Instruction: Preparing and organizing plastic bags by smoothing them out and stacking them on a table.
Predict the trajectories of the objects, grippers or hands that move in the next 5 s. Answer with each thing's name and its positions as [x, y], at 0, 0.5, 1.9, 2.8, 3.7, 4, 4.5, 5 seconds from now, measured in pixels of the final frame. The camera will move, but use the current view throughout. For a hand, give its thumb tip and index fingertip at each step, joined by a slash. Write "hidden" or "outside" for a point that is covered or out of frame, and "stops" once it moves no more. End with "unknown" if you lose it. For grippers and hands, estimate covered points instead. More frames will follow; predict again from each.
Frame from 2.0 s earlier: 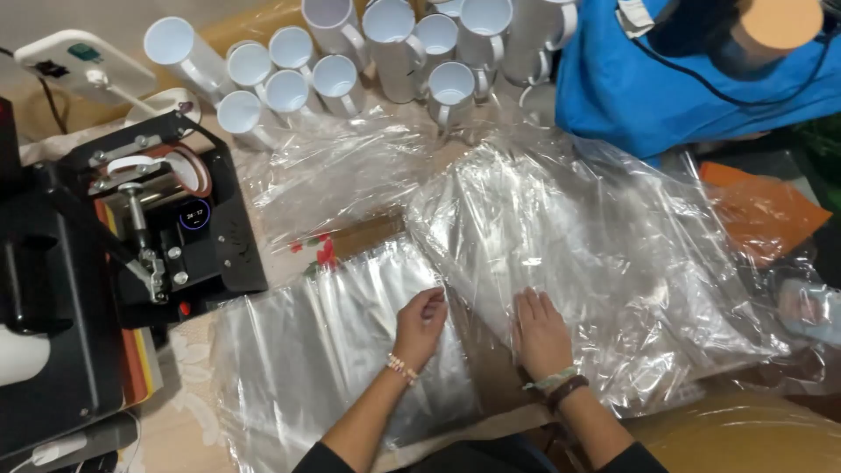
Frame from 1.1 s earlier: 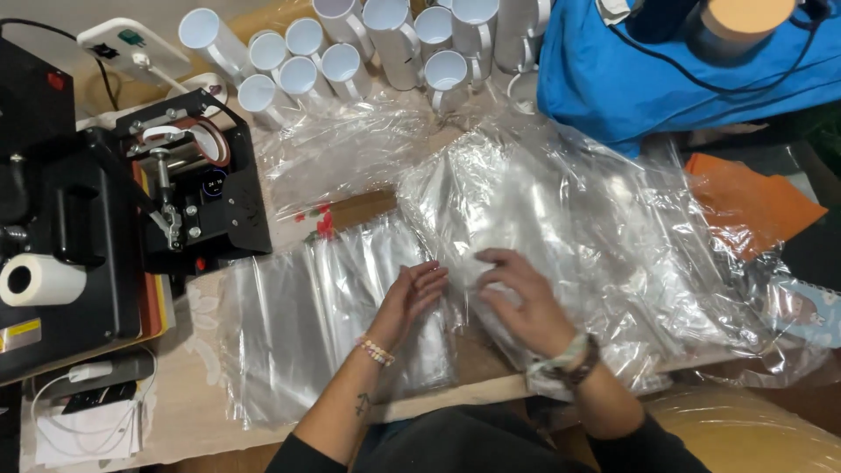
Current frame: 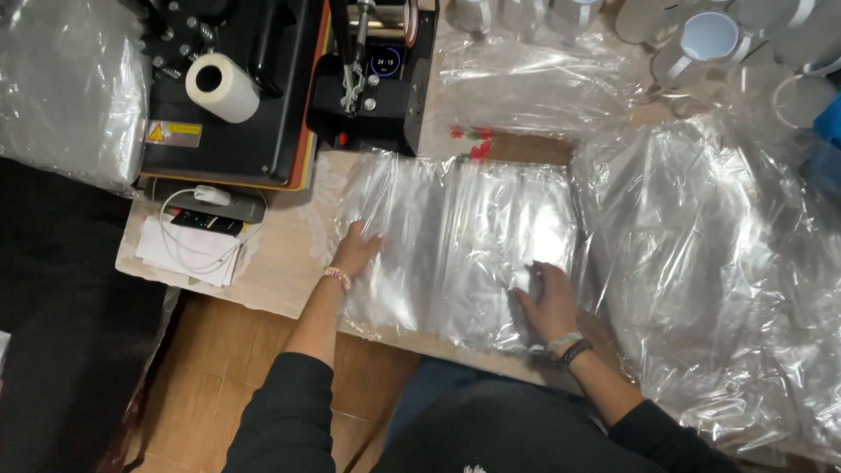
left hand: [386, 237]/[368, 224] [373, 242]/[366, 200] [437, 259]/[443, 231] [635, 251]/[657, 240] [644, 248]/[636, 250] [636, 225]/[626, 230] [698, 272]/[704, 278] [633, 279]/[625, 252]
right hand: [517, 288]/[536, 261] [535, 269]/[539, 272] [582, 272]/[588, 274] [645, 320]/[709, 305] [732, 328]/[743, 317] [739, 318]/[758, 296] [683, 304]/[763, 279] [713, 304]/[743, 297]

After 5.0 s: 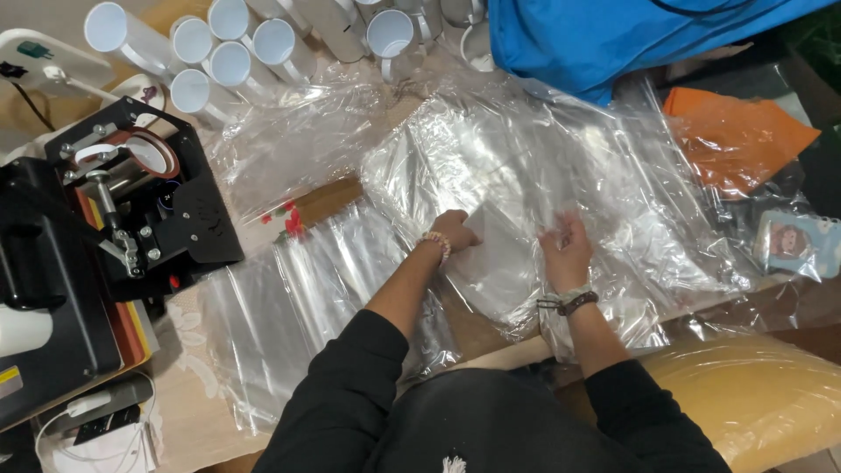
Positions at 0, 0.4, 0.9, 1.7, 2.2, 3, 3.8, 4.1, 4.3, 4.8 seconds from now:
small folded bundle of clear bags: [497, 260] [438, 265] [275, 331] [249, 347] [71, 338] outside stops
clear plastic bag: hidden hidden hidden hidden hidden hidden [477, 230] [484, 253] [490, 245] [325, 347]
left hand: [482, 243]/[469, 221] [392, 257]/[370, 224] [237, 297]/[268, 266] [211, 377]/[221, 340] [84, 419]/[94, 373] [128, 425]/[136, 407] [457, 255]/[437, 258] [423, 258]/[424, 259] [386, 254]/[400, 254] [332, 243]/[389, 226]
right hand: [538, 233]/[559, 212] [514, 243]/[550, 207] [314, 385]/[302, 381] [321, 352]/[323, 308] [97, 341]/[109, 328] [20, 252]/[19, 224] [499, 288]/[524, 251] [552, 240]/[552, 230] [589, 211]/[587, 200] [292, 472]/[303, 464]

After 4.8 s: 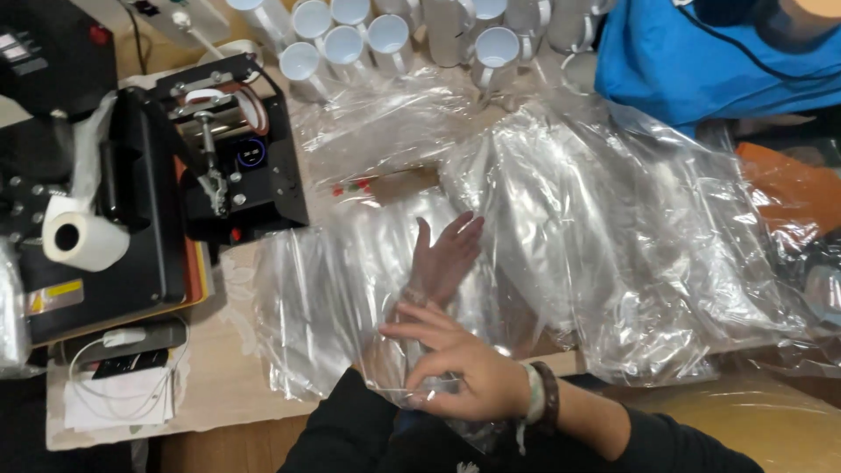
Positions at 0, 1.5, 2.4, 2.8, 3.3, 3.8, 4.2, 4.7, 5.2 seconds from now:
clear plastic bag: [427, 302] [377, 296] [377, 295] [377, 295] [377, 295] [377, 295] hidden hidden hidden
clear plastic bag: hidden hidden [541, 225] [541, 225] [513, 245] [355, 297] [367, 301] stops
left hand: [419, 219]/[472, 214] [285, 309]/[285, 314] [392, 350]/[381, 305] [396, 350]/[390, 305] [397, 318]/[386, 285] [324, 254]/[379, 233] [302, 307]/[296, 284] [280, 302]/[269, 289] [277, 314]/[268, 296]
right hand: [410, 402]/[411, 400] [457, 273]/[472, 256] [488, 297]/[498, 252] [507, 274]/[512, 267] [518, 243]/[517, 248] [380, 407]/[389, 395] [459, 290]/[468, 282] [450, 291]/[454, 277] [435, 265]/[453, 250]

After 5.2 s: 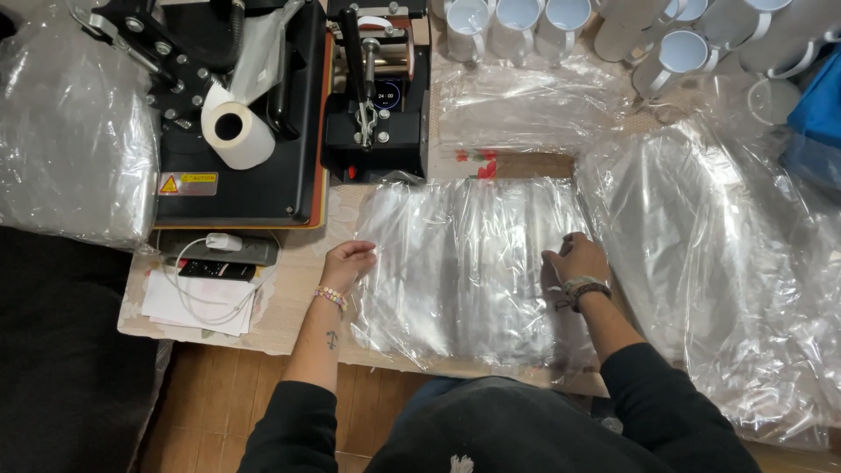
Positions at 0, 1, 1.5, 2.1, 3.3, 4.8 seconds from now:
clear plastic bag: [467, 273] [461, 268] [444, 251] [482, 276] stops
left hand: [376, 260]/[370, 241] [401, 243]/[491, 204] [283, 234]/[258, 141] [378, 264]/[386, 225] [480, 271]/[453, 234] [444, 322]/[432, 274]
right hand: [545, 255]/[565, 245] [507, 228]/[479, 177] [643, 182]/[640, 187] [589, 232]/[600, 232] [505, 243]/[524, 209] [516, 257]/[538, 218]

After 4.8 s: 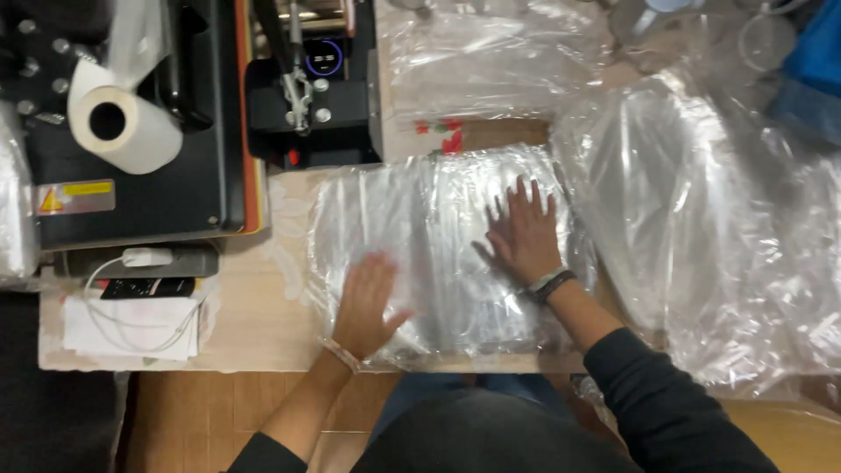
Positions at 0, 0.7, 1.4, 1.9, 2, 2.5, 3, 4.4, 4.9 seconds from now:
crinkled clear plastic bag: hidden [672, 225] [704, 248] [525, 236] [515, 237] stops
clear plastic bag: hidden hidden hidden [674, 223] [674, 223] [658, 237] [620, 260] outside [564, 256]
left hand: [413, 313]/[394, 263] [534, 291]/[524, 256] [676, 235]/[640, 228] [477, 197]/[470, 187] [466, 197]/[454, 184] [516, 255]/[495, 212] [429, 213]/[433, 215] [646, 179]/[646, 180] [415, 210]/[415, 215]
right hand: [485, 234]/[508, 189] [616, 264]/[644, 239] [634, 258]/[636, 257] [668, 265]/[727, 237] [664, 263]/[721, 238] [663, 256]/[663, 251] [822, 233]/[830, 235] unknown

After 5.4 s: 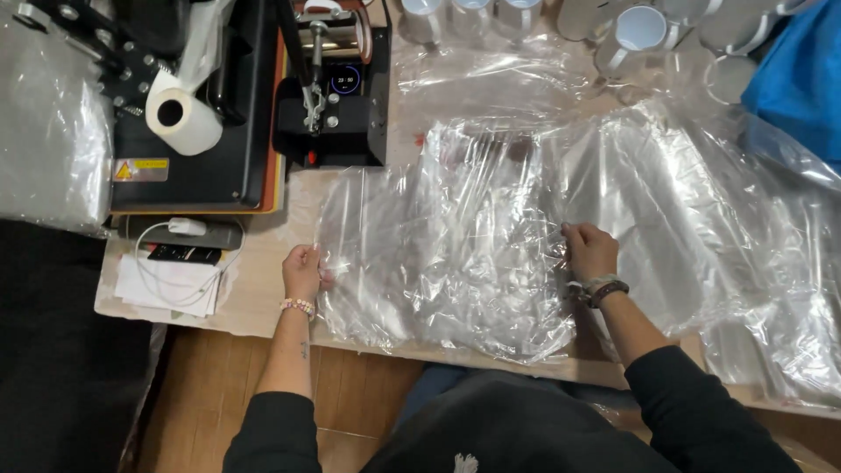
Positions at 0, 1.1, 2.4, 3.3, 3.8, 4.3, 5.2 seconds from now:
crinkled clear plastic bag: [493, 236] [494, 232] [714, 151] [724, 184] [737, 185] [753, 187] [729, 142]
clear plastic bag: [440, 263] [208, 272] [410, 310] [413, 265] [439, 260] stops
left hand: [314, 248]/[319, 254] [151, 293]/[157, 288] [331, 218]/[337, 215] [281, 225]/[293, 224] [335, 254]/[333, 247] [466, 297]/[460, 253] [515, 175]/[558, 152]
right hand: [567, 225]/[564, 237] [442, 216]/[410, 205] [801, 135]/[826, 152] [782, 168]/[786, 172] unknown

